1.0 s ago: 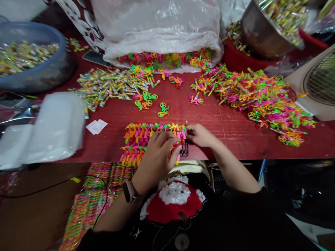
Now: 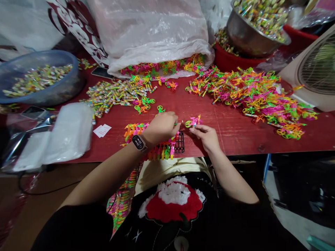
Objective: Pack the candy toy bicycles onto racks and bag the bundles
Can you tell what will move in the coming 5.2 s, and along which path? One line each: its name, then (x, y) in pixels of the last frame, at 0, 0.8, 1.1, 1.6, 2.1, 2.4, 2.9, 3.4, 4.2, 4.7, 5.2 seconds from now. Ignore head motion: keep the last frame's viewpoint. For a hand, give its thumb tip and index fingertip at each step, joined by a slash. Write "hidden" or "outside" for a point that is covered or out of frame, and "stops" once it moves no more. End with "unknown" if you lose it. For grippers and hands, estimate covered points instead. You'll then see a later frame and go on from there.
black rack of toy bicycles: (154, 142) (155, 143) (155, 142) (151, 142) (151, 142) (150, 141) (149, 140) (148, 139) (155, 140) stops
pink candy toy bicycle: (193, 122) (185, 148) (181, 150) (179, 152) (176, 151) (175, 145) hidden hidden hidden hidden hidden
green and red candy toy bicycle: hidden hidden hidden hidden hidden hidden hidden (203, 114) (185, 128) (177, 128) (177, 127)
orange and yellow candy toy bicycle: hidden hidden hidden hidden hidden hidden hidden (195, 118) (205, 121) stops
left hand: (180, 124)/(174, 126) (180, 124)/(178, 127) (178, 126)/(177, 127) (182, 142)/(179, 144) (179, 143)/(180, 142) (175, 150)/(177, 142) (175, 145)/(176, 141) (174, 144)/(175, 141) (176, 136)/(180, 124) (178, 136)/(180, 120) (180, 129)/(181, 121)
right hand: (191, 129)/(192, 127) (180, 150)/(176, 148) (182, 153)/(175, 151) (181, 153)/(175, 153) (178, 154)/(172, 154) (185, 142)/(179, 142) (188, 86)/(191, 82) (195, 127)/(192, 120) (182, 131)/(178, 130) (181, 136)/(176, 135) (188, 130)/(180, 129)

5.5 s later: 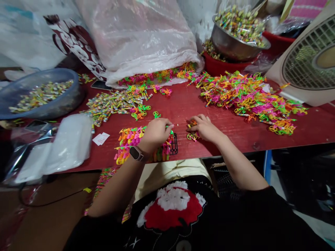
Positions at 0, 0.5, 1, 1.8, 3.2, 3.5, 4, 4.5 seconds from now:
pink and yellow candy toy bicycle: (193, 130) (192, 131) (184, 144) (181, 146) (168, 141) (163, 142) hidden hidden
orange and red candy toy bicycle: (193, 137) (193, 137) (193, 137) (193, 137) (193, 137) (195, 143) (190, 142) (179, 134)
left hand: (173, 125)/(171, 127) (173, 124)/(170, 128) (168, 142)/(170, 140) (167, 143)/(166, 142) (175, 146)/(173, 137) (172, 148)/(170, 141) (170, 143)/(170, 142) (169, 144)/(170, 142)
right hand: (193, 130)/(187, 130) (194, 132)/(193, 131) (178, 148)/(175, 145) (174, 148)/(178, 146) (177, 150)/(172, 152) (206, 139)/(195, 136) (190, 142)/(190, 139) (174, 136)/(170, 134)

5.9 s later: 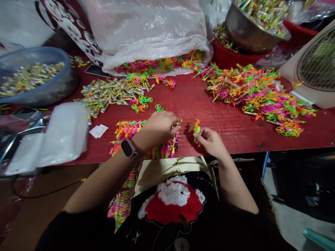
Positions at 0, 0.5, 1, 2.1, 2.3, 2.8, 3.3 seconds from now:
black rack of toy bicycles: (146, 139) (146, 139) (145, 138) (146, 139) (147, 139) (148, 140) (160, 126)
orange and yellow candy toy bicycle: (197, 130) (183, 146) (184, 144) (176, 141) (177, 146) hidden hidden
left hand: (179, 126)/(176, 124) (179, 123)/(178, 118) (176, 127)/(178, 125) (178, 140)/(179, 134) (156, 143)/(150, 136) (148, 152)/(119, 145) (136, 123)/(143, 115)
right hand: (193, 136)/(195, 136) (177, 151)/(175, 149) (178, 149)/(176, 147) (177, 147)/(175, 149) (175, 147)/(174, 148) (176, 153)/(173, 152) (158, 167)/(156, 162)

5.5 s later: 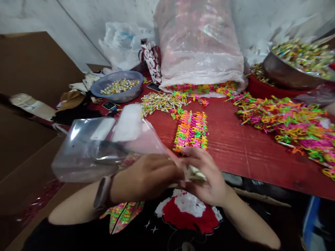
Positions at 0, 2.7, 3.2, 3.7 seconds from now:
black rack of toy bicycles: (192, 132) (193, 128) (190, 142) (191, 152)
clear plastic bag: (113, 150) (184, 148) (189, 159) (190, 164)
left hand: (168, 176)/(167, 168) (180, 145)/(181, 144) (182, 150)/(179, 146) (172, 156)/(171, 159)
right hand: (184, 183)/(183, 164) (208, 141)/(206, 137) (208, 151)/(209, 154) (212, 164)/(212, 166)

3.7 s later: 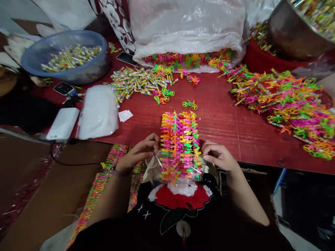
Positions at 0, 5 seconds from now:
black rack of toy bicycles: (180, 146) outside
clear plastic bag: (180, 159) outside
small white paper label: (127, 115) (77, 194)
left hand: (157, 154)/(157, 156) outside
right hand: (204, 157)/(204, 158) (167, 130)/(169, 126)

